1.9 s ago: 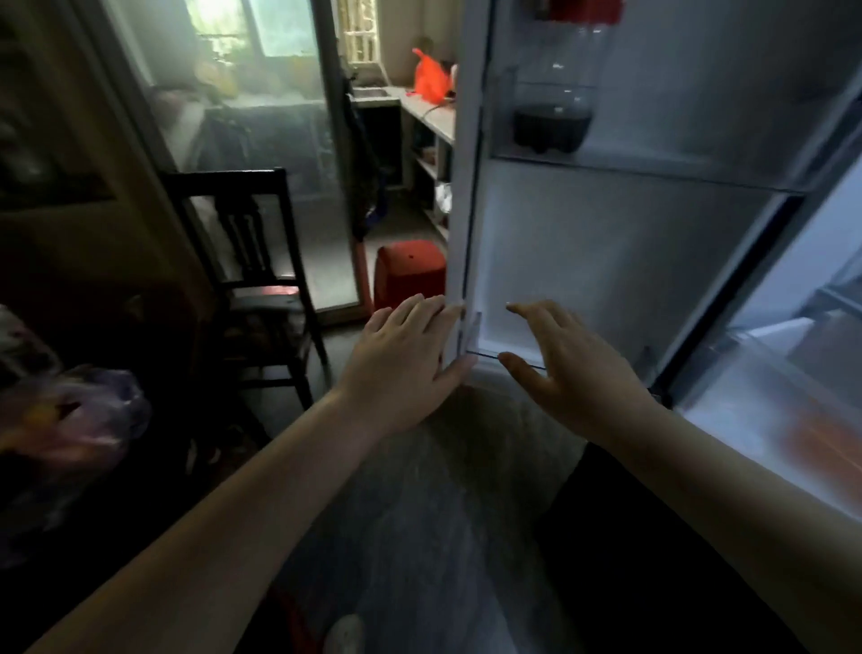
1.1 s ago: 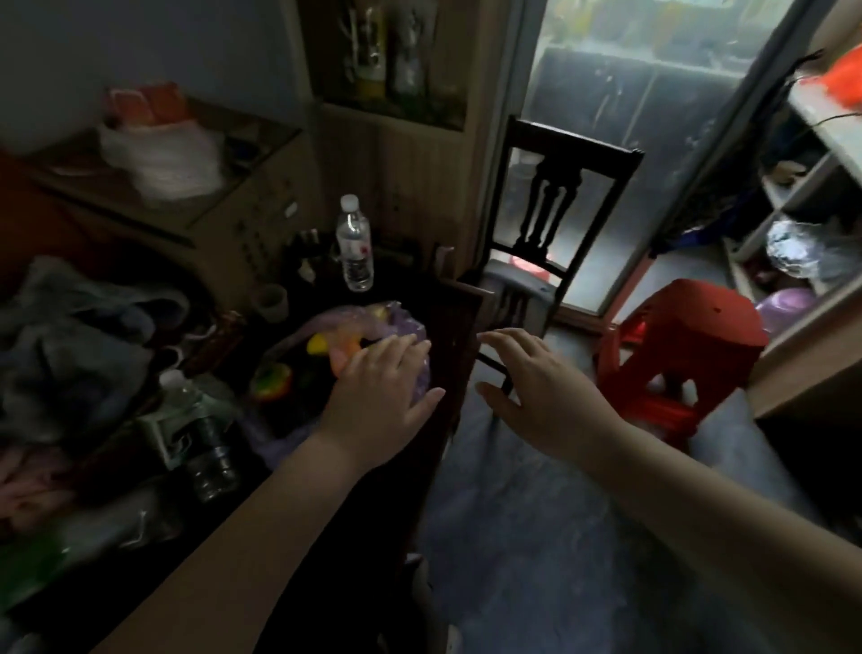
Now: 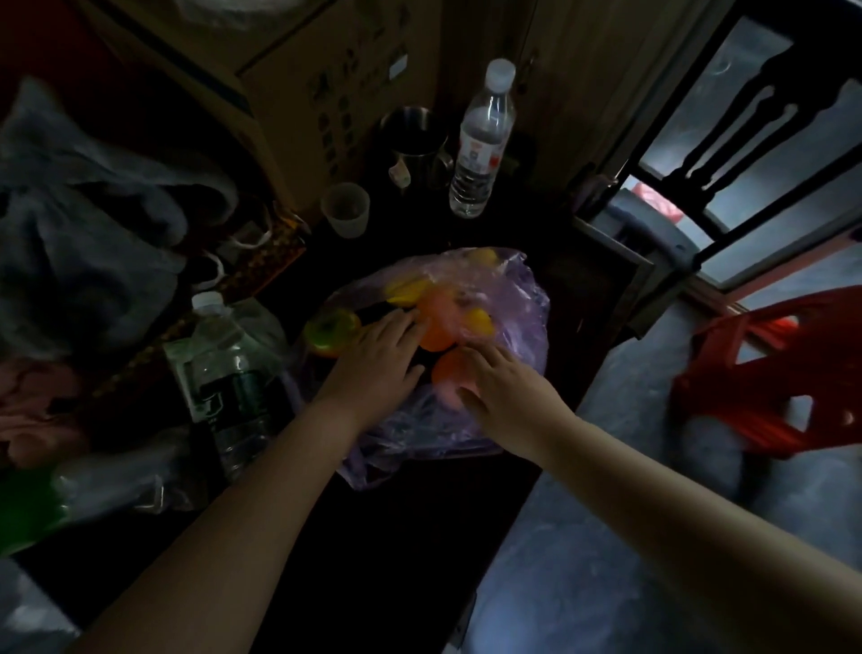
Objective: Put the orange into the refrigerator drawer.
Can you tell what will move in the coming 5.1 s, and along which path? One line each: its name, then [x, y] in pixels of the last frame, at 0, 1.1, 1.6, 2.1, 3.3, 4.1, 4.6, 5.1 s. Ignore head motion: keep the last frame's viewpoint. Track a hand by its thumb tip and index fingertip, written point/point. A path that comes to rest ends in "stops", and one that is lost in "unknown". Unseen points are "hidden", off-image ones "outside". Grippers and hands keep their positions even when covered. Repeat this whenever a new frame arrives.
orange: [439, 318] [427, 341] [409, 339] [522, 438] hidden hidden hidden hidden
orange: [454, 376] [455, 382] [461, 384] [647, 544] hidden hidden hidden hidden
left hand: [423, 362]/[423, 313] [427, 369]/[424, 312] [418, 374]/[406, 305] [542, 522]/[539, 405] unknown
right hand: [454, 386]/[454, 345] [432, 392]/[468, 343] [442, 415]/[470, 333] [601, 607]/[690, 464] unknown

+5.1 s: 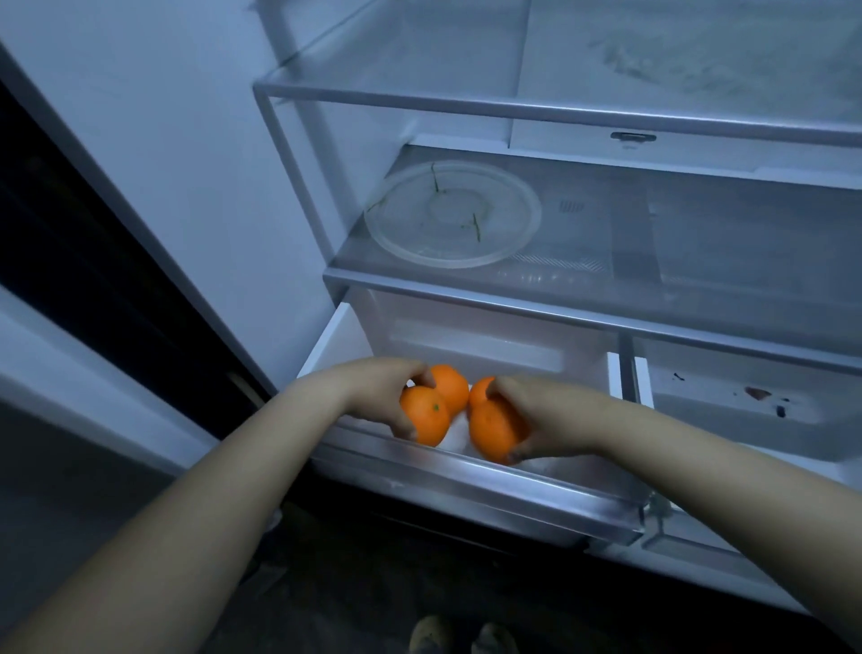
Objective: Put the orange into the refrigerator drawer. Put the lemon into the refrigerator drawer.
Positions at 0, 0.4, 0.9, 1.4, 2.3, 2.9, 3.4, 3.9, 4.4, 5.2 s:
orange: [423, 415] [430, 419] [433, 426] [430, 435] [407, 494] hidden hidden hidden hidden hidden
orange: [498, 427] [486, 433] [486, 430] [488, 434] [516, 470] hidden hidden hidden hidden hidden
left hand: [415, 436]/[436, 380] [421, 436]/[440, 383] [420, 437]/[441, 392] [414, 442]/[438, 404] [420, 396]/[408, 334] outside unknown
right hand: [505, 453]/[483, 389] [488, 453]/[475, 400] [489, 450]/[480, 397] [490, 449]/[478, 397] [473, 406]/[462, 347] outside/[110, 628] unknown

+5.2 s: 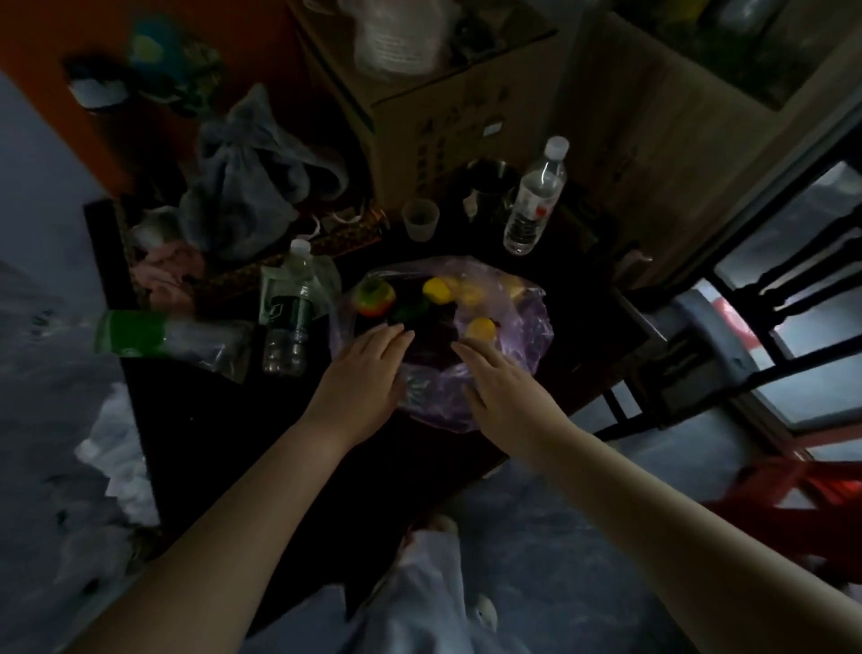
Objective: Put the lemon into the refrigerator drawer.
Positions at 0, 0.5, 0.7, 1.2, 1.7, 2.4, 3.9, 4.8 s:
yellow lemon: [439, 290] [439, 290] [439, 290] [439, 290] [439, 290] [448, 291] outside hidden
yellow lemon: [481, 330] [481, 330] [481, 330] [481, 330] [481, 330] [476, 334] outside hidden
left hand: [406, 367]/[411, 323] [420, 322]/[436, 281] [433, 312]/[448, 270] [454, 297]/[464, 260] [460, 291]/[464, 260] [442, 308]/[456, 279] outside unknown
right hand: [462, 379]/[451, 331] [454, 336]/[457, 290] [466, 324]/[475, 280] [491, 312]/[502, 279] [493, 310]/[501, 273] [468, 354]/[477, 316] outside unknown

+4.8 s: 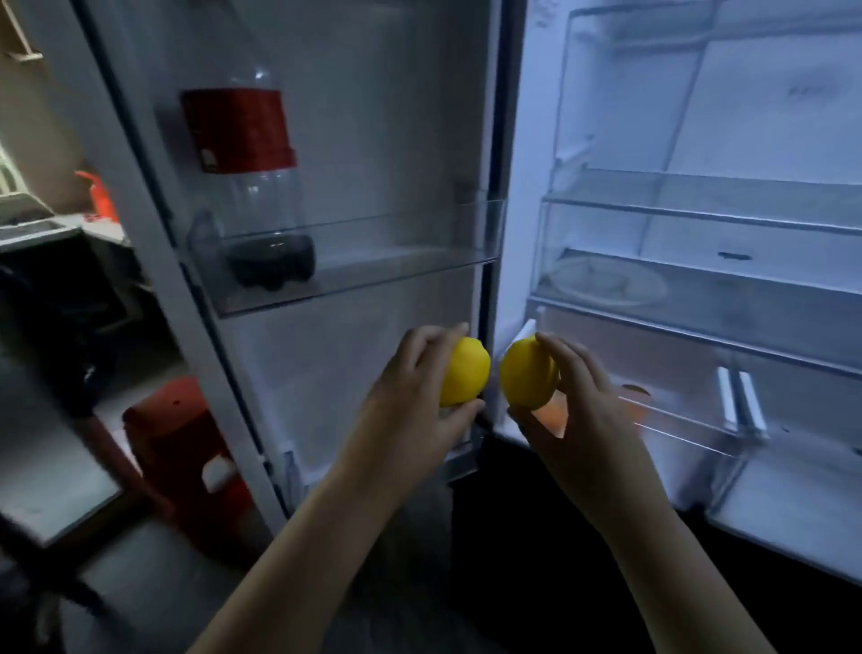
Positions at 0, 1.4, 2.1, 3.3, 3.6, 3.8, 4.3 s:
yellow lemon: [461, 369] [800, 372] [848, 437] [825, 476] stops
yellow lemon: [528, 373] outside outside outside outside stops
left hand: [482, 404]/[468, 325] [801, 392]/[829, 359] [847, 445]/outside [831, 484]/[827, 461] [832, 484]/[832, 453] outside/[853, 437] [847, 366]/[805, 354]
right hand: [512, 411]/[536, 338] outside outside outside/[843, 467] outside/[854, 453] outside/[858, 446] [860, 364]/[838, 343]

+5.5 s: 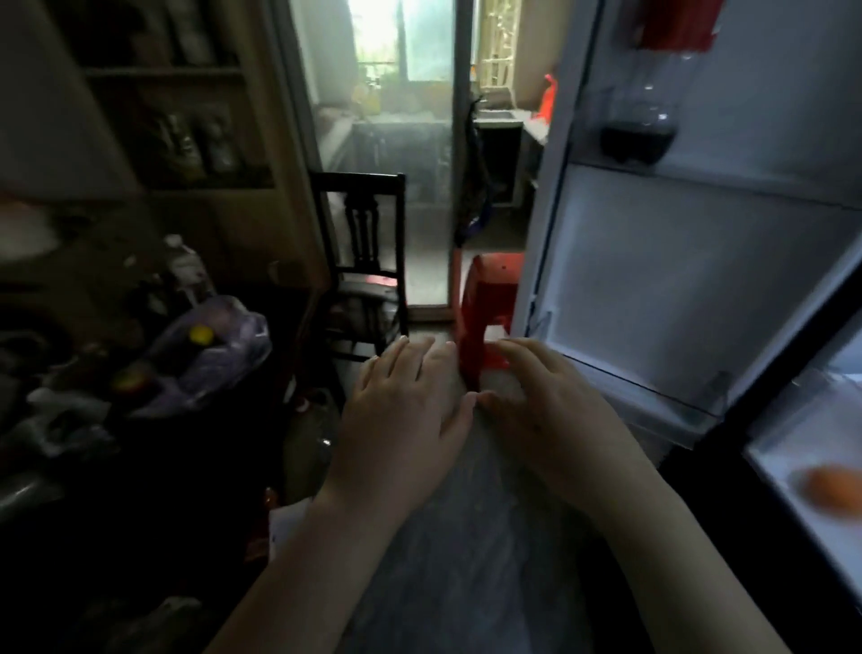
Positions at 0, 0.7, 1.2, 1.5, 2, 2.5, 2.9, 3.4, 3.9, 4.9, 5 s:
yellow lemon: [201, 334] [201, 334] [201, 334] [201, 334] [201, 334] [201, 334] [201, 334] [204, 336] [205, 339] [196, 265] [208, 254]
yellow lemon: hidden hidden [220, 318] [220, 318] [220, 318] [220, 318] [220, 318] [217, 319] [219, 326] [222, 260] [235, 252]
left hand: [468, 392]/[443, 350] [346, 303]/[323, 285] [294, 288]/[271, 280] [237, 300]/[222, 294] [197, 322]/[189, 316] [192, 339]/[187, 330] [201, 334]/[195, 326] [211, 334]/[198, 323] [213, 346]/[200, 330] [207, 268]/[189, 249] [220, 259]/[203, 238]
right hand: [473, 398]/[478, 330] [354, 296]/[342, 266] [309, 281]/[293, 260] [257, 286]/[241, 268] [204, 306]/[190, 297] [201, 327]/[189, 315] [209, 334]/[202, 319] [219, 326]/[210, 312] [220, 330]/[211, 316] [218, 269]/[216, 248] [232, 261]/[229, 238]

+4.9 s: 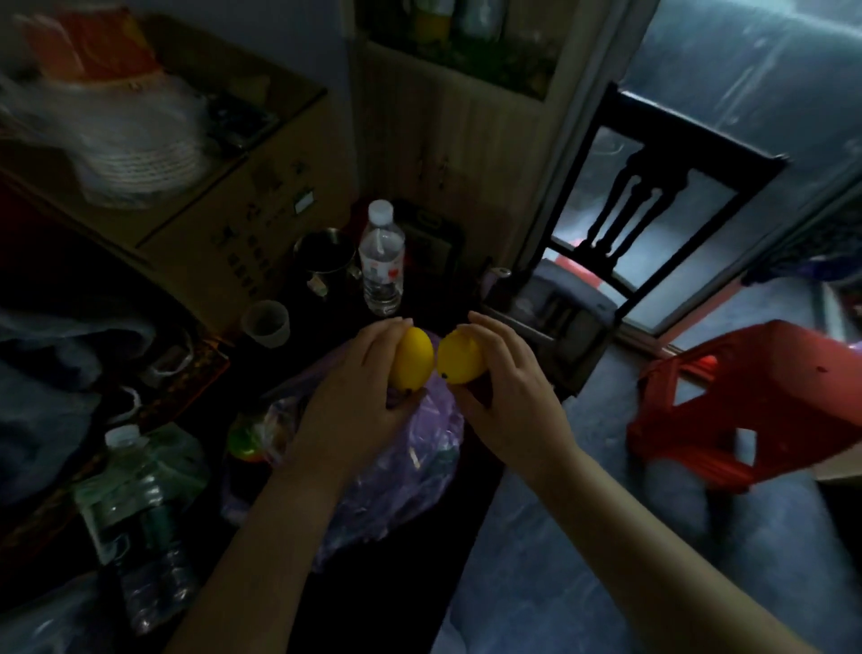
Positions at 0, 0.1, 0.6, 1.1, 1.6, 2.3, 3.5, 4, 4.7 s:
yellow lemon: [411, 359] [449, 365] outside hidden hidden hidden hidden hidden hidden
yellow lemon: [461, 355] [501, 366] outside hidden hidden hidden hidden hidden hidden
left hand: [432, 382]/[411, 315] [471, 397]/[453, 322] outside unknown
right hand: [448, 380]/[461, 327] [490, 393]/[504, 334] outside unknown

